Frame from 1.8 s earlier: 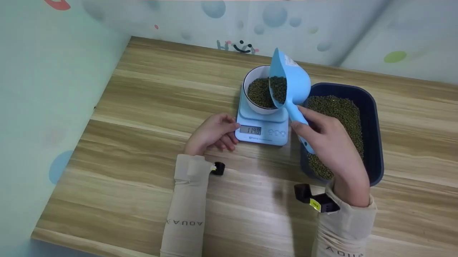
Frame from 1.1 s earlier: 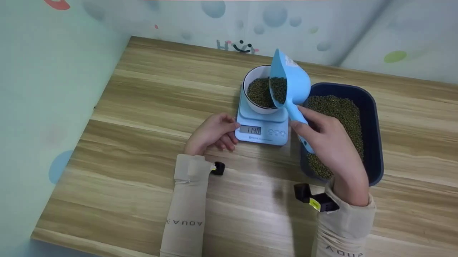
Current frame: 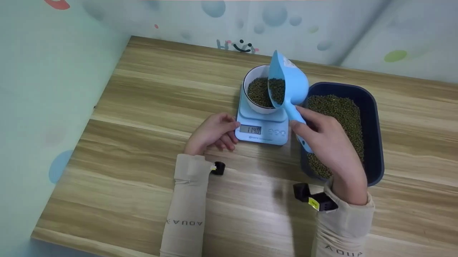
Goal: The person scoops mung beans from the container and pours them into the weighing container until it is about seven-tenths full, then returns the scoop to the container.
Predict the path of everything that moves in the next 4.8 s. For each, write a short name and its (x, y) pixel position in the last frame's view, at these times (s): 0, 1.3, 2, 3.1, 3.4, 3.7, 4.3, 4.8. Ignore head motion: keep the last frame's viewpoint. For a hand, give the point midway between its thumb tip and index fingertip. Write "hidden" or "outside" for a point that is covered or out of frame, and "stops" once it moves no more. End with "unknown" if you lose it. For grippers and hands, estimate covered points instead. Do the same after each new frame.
right hand: (288, 107) (288, 107) (284, 104) (280, 105) stops

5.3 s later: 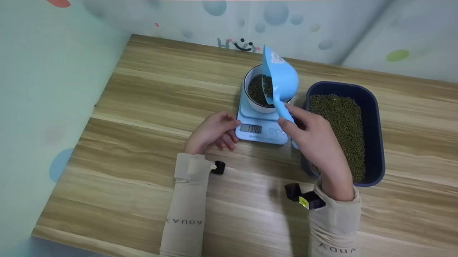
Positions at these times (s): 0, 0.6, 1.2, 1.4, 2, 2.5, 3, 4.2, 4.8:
light blue plastic scoop: (280, 84) (278, 85) (278, 86) (278, 85) (278, 86) (278, 85) (278, 86) (284, 80) (287, 77)

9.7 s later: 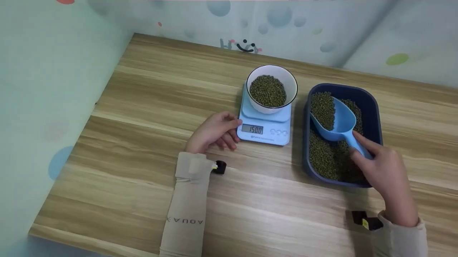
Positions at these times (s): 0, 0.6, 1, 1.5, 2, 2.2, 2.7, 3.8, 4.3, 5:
light blue plastic scoop: (336, 122) (335, 121) (335, 121) (335, 120) (336, 120) (336, 120) (339, 118) (346, 115) (347, 113) (348, 112)
right hand: (351, 135) (349, 137) (344, 142) (340, 146) (344, 146) (345, 146) (347, 145) (350, 142) stops

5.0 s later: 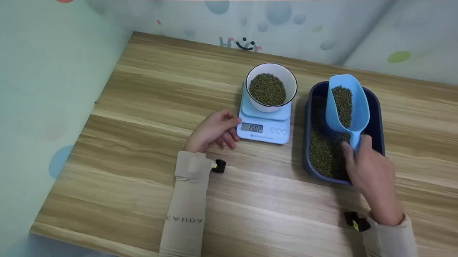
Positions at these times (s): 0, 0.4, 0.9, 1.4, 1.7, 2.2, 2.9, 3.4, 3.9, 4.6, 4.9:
light blue plastic scoop: (348, 111) (345, 114) (344, 114) (343, 116) (342, 116) (340, 117) (337, 119) (337, 119) (340, 117) (353, 114) (354, 109)

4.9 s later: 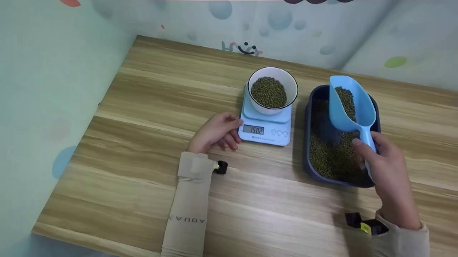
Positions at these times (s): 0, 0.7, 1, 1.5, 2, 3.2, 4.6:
light blue plastic scoop: (354, 111) (332, 89) (329, 88) (316, 88) (309, 92) (306, 90) (304, 91)
right hand: (353, 135) (335, 114) (328, 112) (321, 110) (316, 113) (312, 113) (311, 115)

